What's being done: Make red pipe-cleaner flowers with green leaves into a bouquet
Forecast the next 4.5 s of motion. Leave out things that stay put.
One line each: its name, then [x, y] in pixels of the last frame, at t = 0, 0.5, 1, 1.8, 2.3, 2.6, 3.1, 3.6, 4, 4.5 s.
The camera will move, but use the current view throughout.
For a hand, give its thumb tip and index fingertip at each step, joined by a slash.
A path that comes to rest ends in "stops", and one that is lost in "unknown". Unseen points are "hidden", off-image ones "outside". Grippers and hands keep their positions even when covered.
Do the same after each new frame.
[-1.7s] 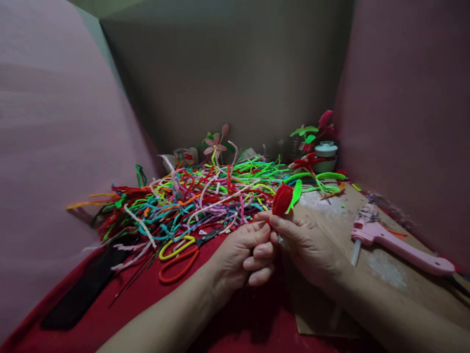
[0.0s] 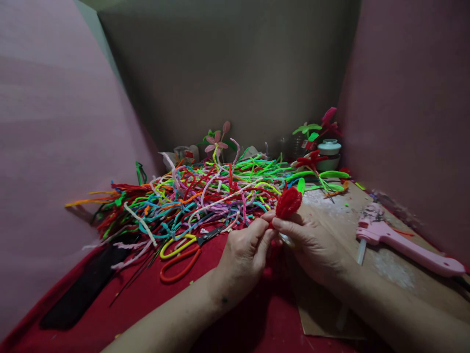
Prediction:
red pipe-cleaner flower: [283, 213] [273, 220] [266, 234] [276, 223] [287, 207] [294, 200] [298, 201] stops
scissors with yellow and orange handles: [192, 247] [192, 247] [192, 247] [192, 247] [193, 251] [186, 240] [271, 225] [280, 218] [280, 215] [277, 215]
small round wire spool: [287, 239] [287, 252] [287, 262] [289, 248] [295, 234] [300, 229] hidden hidden hidden hidden
left hand: [272, 232]/[280, 237] [260, 216]/[260, 214] [259, 217]/[269, 214] [224, 199]/[226, 209] [190, 252]/[191, 247] [177, 252]/[187, 237] [252, 236]/[260, 213] [262, 227]/[265, 207] [261, 222]/[262, 202] [258, 219]/[257, 202]
right hand: [274, 222]/[267, 219] [268, 235]/[266, 243] [261, 250]/[276, 270] [273, 229]/[269, 235] [284, 212]/[277, 213] [287, 205]/[283, 205] [290, 206]/[283, 204] [292, 210]/[284, 200] stops

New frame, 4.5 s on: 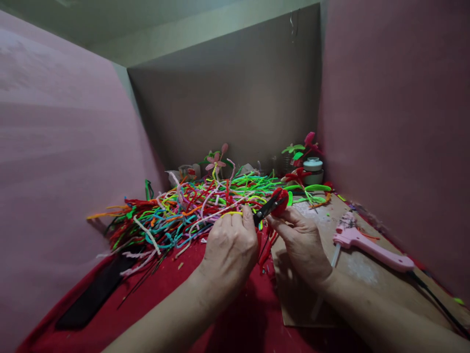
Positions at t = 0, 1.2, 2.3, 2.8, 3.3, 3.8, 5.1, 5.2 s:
scissors with yellow and orange handles: [257, 221] [258, 222] [253, 212] [235, 231] [220, 233] [251, 231] [255, 228] [255, 228]
left hand: [244, 225]/[245, 212] [246, 228]/[248, 211] [242, 222]/[242, 213] [221, 240]/[228, 227] [206, 246]/[217, 230] [237, 239]/[243, 224] [241, 236]/[245, 217] [241, 237]/[245, 218]

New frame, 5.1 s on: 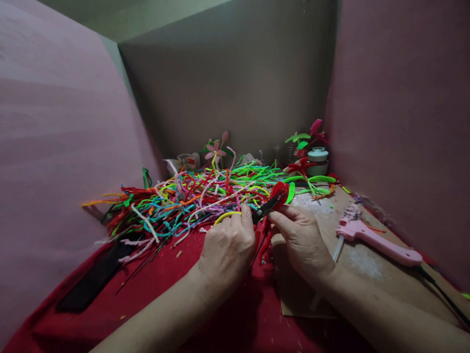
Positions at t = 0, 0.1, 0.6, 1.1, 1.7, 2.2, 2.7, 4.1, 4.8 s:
red pipe-cleaner flower: [275, 204] [275, 204] [274, 204] [273, 207] [269, 208] [268, 209] [266, 211] [274, 207] [269, 202]
scissors with yellow and orange handles: [256, 218] [255, 218] [256, 220] [252, 212] [193, 235] [185, 243] stops
small round wire spool: hidden hidden hidden hidden [275, 238] [273, 236] [269, 242] [272, 232] [269, 230]
left hand: [241, 226]/[245, 207] [240, 227]/[245, 208] [239, 228]/[246, 210] [240, 222]/[243, 206] [191, 241]/[192, 233] [223, 225]/[228, 224] [262, 203]/[262, 212] [265, 219]/[271, 225] [259, 218]/[261, 228]
right hand: [268, 213]/[260, 204] [268, 213]/[261, 205] [268, 214]/[262, 208] [265, 214]/[259, 210] [264, 219]/[257, 221] [263, 216]/[258, 217] [259, 221]/[253, 222] [262, 211]/[260, 209] [262, 215]/[253, 205]

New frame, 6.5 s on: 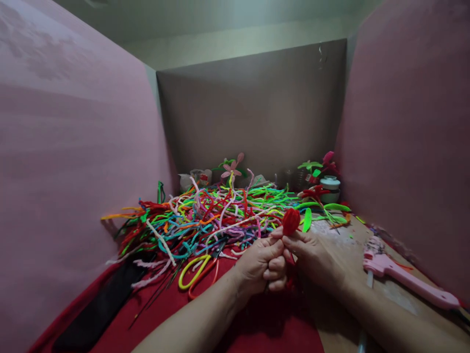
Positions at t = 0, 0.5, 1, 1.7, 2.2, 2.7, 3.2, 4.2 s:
scissors with yellow and orange handles: [205, 267] [205, 267] [205, 267] [205, 267] [205, 267] [205, 267] [205, 267] [195, 276]
small round wire spool: hidden hidden hidden [295, 244] [296, 244] [295, 245] [294, 250] [295, 255]
left hand: [283, 240]/[287, 254] [295, 241]/[298, 249] [291, 240]/[291, 254] [282, 238]/[292, 249] [281, 247]/[284, 254] [278, 245]/[277, 250] [271, 235]/[270, 251] [183, 287]/[187, 276]
right hand: [283, 239]/[274, 237] [287, 233]/[276, 229] [287, 235]/[278, 238] [292, 230]/[284, 234] [292, 228]/[284, 230] [293, 229]/[286, 229] [287, 234]/[284, 234] [286, 236]/[284, 238]

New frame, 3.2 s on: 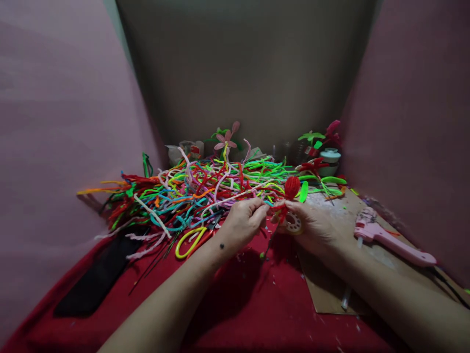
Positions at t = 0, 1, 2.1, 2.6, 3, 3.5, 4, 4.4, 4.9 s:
scissors with yellow and orange handles: [198, 237] [192, 246] [255, 235] [257, 229] [251, 232] [227, 236] [213, 238] [222, 236] [222, 236]
left hand: [269, 208]/[268, 223] [179, 257]/[183, 247] [237, 246]/[256, 222] [246, 233]/[255, 216] [241, 236]/[249, 222] [218, 242]/[227, 226] [208, 237]/[215, 229] [238, 233]/[240, 237] [191, 321]/[188, 333]

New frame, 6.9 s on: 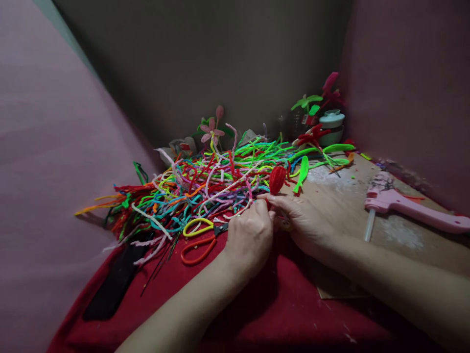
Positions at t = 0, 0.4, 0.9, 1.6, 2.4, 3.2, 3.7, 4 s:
red pipe-cleaner flower: [275, 190] [273, 189] [271, 191] [271, 192] [268, 190] [266, 193] [262, 191] [267, 193]
left hand: [266, 213]/[264, 213] [267, 205]/[271, 213] [263, 208]/[267, 218] [262, 210]/[268, 214] [260, 208]/[264, 217] [263, 208]/[269, 215] [257, 208]/[261, 221] [260, 210]/[264, 226]
right hand: [268, 200]/[264, 206] [264, 200]/[254, 200] [266, 206]/[253, 197] [263, 203]/[254, 197] [263, 208]/[258, 203] [260, 207]/[252, 207] [259, 211]/[259, 214] [261, 212]/[257, 209]

